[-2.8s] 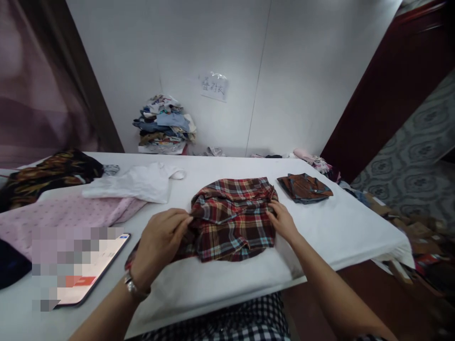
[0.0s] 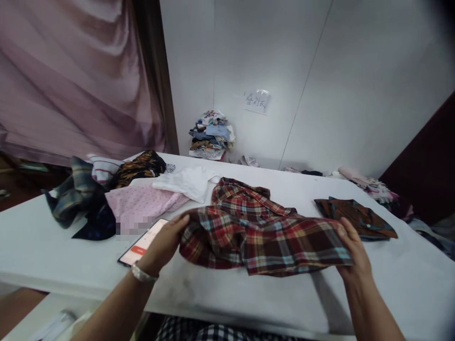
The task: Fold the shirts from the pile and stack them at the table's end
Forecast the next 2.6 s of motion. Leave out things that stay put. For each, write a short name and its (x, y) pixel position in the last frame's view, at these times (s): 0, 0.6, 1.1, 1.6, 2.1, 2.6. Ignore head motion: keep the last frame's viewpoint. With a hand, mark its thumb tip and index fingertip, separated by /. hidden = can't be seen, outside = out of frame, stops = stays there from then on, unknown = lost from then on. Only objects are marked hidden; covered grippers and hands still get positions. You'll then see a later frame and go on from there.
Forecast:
red and brown plaid shirt: (252, 234) (281, 194) (269, 226) (277, 224) (285, 227) (275, 227)
right hand: (336, 231)/(340, 219) (369, 169)/(360, 164) (297, 246)/(298, 234) (286, 281)/(281, 257) (257, 235)/(259, 213) (270, 216)/(266, 212)

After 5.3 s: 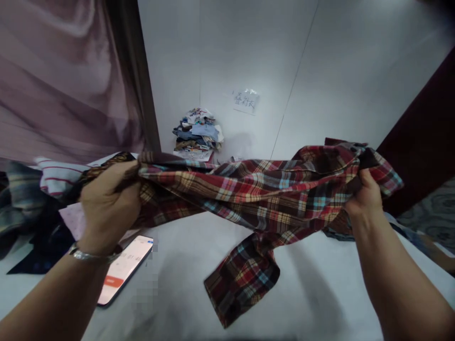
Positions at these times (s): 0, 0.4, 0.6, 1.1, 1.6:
left hand: (140, 174)/(146, 159) (187, 196)/(187, 196) (194, 209)/(197, 204) (213, 207)/(220, 195) (221, 206)/(227, 201)
right hand: (363, 162)/(344, 160) (296, 181)/(293, 186) (280, 219)/(280, 214) (257, 262)/(254, 267) (262, 274)/(256, 263)

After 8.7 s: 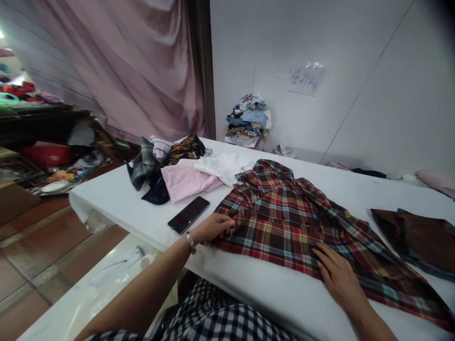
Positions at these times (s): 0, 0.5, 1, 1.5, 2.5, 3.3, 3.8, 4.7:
red and brown plaid shirt: (295, 225) (293, 223) (288, 222) (281, 216) (275, 214) (294, 214) (287, 214) (279, 214)
left hand: (234, 219)/(233, 227) (222, 209)/(224, 210) (230, 207)/(231, 203) (227, 217)/(230, 209) (292, 224)/(286, 210) (279, 189)/(278, 178) (252, 204)/(253, 190) (253, 187)/(252, 190)
right hand: (319, 263)/(311, 251) (318, 262)/(312, 252) (318, 260)/(312, 250) (332, 242)/(323, 235) (311, 281)/(298, 263) (430, 311)/(429, 300) (425, 278)/(437, 272) (330, 275)/(322, 266)

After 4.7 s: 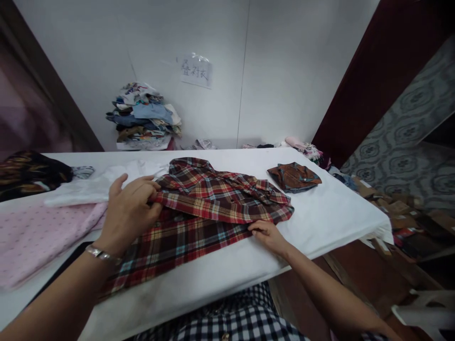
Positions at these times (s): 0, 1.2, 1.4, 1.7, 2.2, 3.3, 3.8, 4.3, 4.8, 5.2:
red and brown plaid shirt: (199, 210) (194, 214) (199, 211) (203, 211) (201, 210) (199, 208) (206, 208) (211, 209) (205, 214) (205, 208)
left hand: (157, 198)/(156, 202) (135, 228)/(144, 226) (141, 270)/(155, 268) (141, 271)/(157, 266) (227, 211)/(226, 208) (214, 243)/(221, 235) (197, 193)/(198, 191) (217, 158)/(217, 159) (247, 190)/(252, 181) (186, 216)/(184, 221)
right hand: (253, 232)/(247, 230) (279, 205)/(282, 204) (281, 214)/(282, 212) (282, 210)/(284, 209) (280, 209)/(279, 208) (288, 197)/(281, 196) (283, 195)/(279, 190) (274, 197)/(273, 196) (267, 172)/(266, 169) (270, 167)/(269, 166)

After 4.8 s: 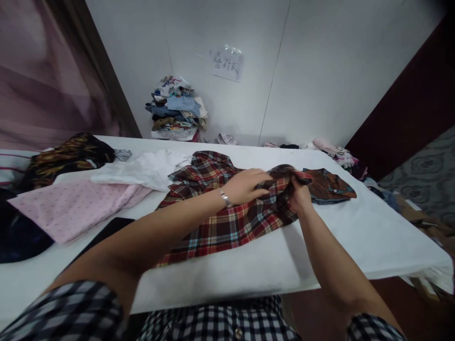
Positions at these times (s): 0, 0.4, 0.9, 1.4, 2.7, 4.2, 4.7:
red and brown plaid shirt: (220, 210) (221, 204) (218, 202) (212, 197) (219, 203) (218, 205) (215, 203)
left hand: (268, 194)/(274, 185) (202, 209)/(200, 213) (196, 202)/(194, 201) (242, 194)/(251, 183) (204, 208)/(201, 197) (174, 211)/(172, 208) (171, 205)/(162, 209)
right hand: (292, 175)/(291, 172) (296, 170)/(295, 169) (278, 166)/(275, 168) (264, 201)/(254, 191) (299, 202)/(294, 201) (288, 208)/(288, 204) (302, 210)/(301, 209)

